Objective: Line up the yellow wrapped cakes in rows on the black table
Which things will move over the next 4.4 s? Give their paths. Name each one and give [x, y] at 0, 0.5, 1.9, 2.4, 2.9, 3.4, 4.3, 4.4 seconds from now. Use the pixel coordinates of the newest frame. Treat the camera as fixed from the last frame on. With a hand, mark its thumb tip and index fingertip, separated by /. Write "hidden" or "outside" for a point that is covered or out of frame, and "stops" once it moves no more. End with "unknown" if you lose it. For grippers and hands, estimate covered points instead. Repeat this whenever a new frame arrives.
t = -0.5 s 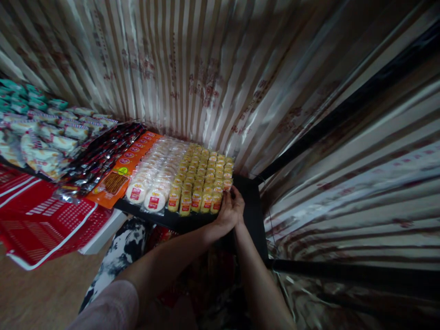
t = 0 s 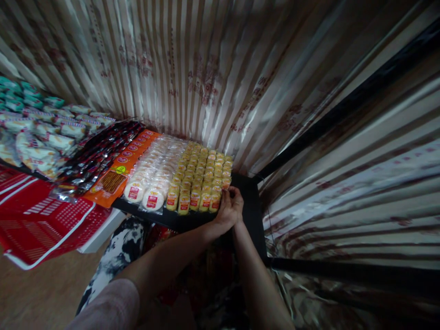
yellow wrapped cake: hidden hidden hidden hidden hidden [191, 247] [210, 237] [209, 232]

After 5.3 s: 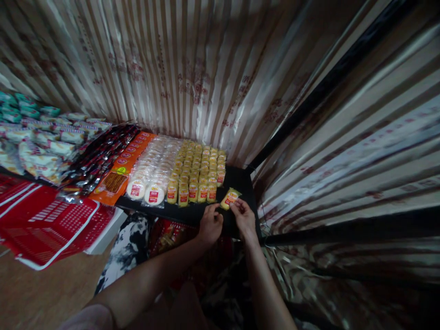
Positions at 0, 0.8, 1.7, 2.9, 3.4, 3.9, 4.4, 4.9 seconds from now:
yellow wrapped cake: [230, 199] [221, 183] stops
yellow wrapped cake: hidden hidden hidden hidden hidden [190, 239] [197, 221] [212, 215]
left hand: [219, 215]/[220, 204] [218, 208]/[220, 198] [214, 213]/[218, 205] [180, 249]/[180, 255] [183, 250]/[186, 246] [184, 250]/[189, 243] [192, 231]/[196, 229] [208, 219]/[210, 215]
right hand: [230, 202]/[233, 200] [221, 186]/[223, 183] [220, 187]/[228, 181] [181, 259]/[177, 255] [186, 250]/[183, 249] [191, 241]/[189, 239] [200, 236]/[200, 228] [209, 230]/[213, 218]

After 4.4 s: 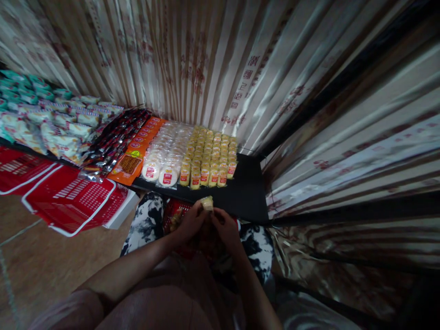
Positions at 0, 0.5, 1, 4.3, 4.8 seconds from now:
yellow wrapped cake: [207, 204] [223, 199] [232, 195] [231, 177] [231, 177]
left hand: [205, 211]/[208, 210] [220, 201]/[222, 197] [226, 205]/[229, 195] unknown
right hand: [212, 215]/[211, 209] [222, 210]/[225, 200] [232, 205]/[230, 198] [183, 236]/[182, 238] [192, 226]/[189, 222]

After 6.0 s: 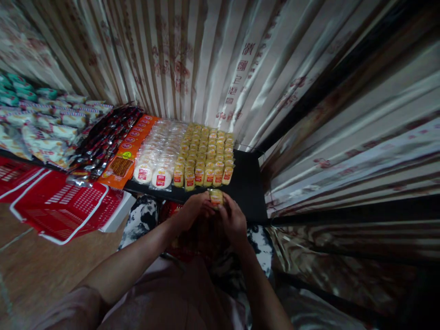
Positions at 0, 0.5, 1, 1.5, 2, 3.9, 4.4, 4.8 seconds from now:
yellow wrapped cake: [216, 197] [235, 185] [229, 180] stops
left hand: [211, 194]/[215, 203] [233, 193]/[235, 191] unknown
right hand: [221, 205]/[220, 195] [233, 192]/[235, 185] [231, 185]/[232, 180] [229, 183]/[230, 179] [229, 181]/[231, 176] [181, 218]/[175, 218] unknown

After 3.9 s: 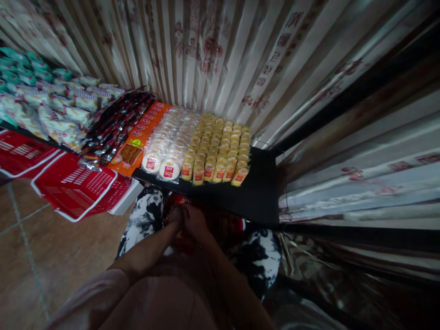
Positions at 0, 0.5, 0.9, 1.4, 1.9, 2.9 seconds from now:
yellow wrapped cake: hidden hidden hidden [193, 214] [199, 208] [230, 182]

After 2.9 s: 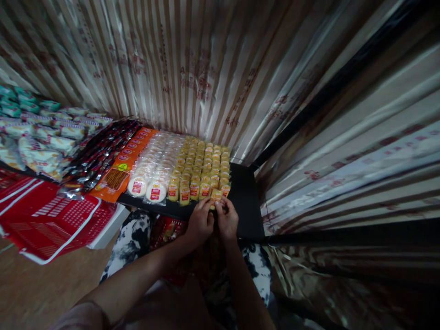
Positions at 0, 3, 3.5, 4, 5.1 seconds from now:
yellow wrapped cake: hidden hidden hidden [181, 235] [205, 198]

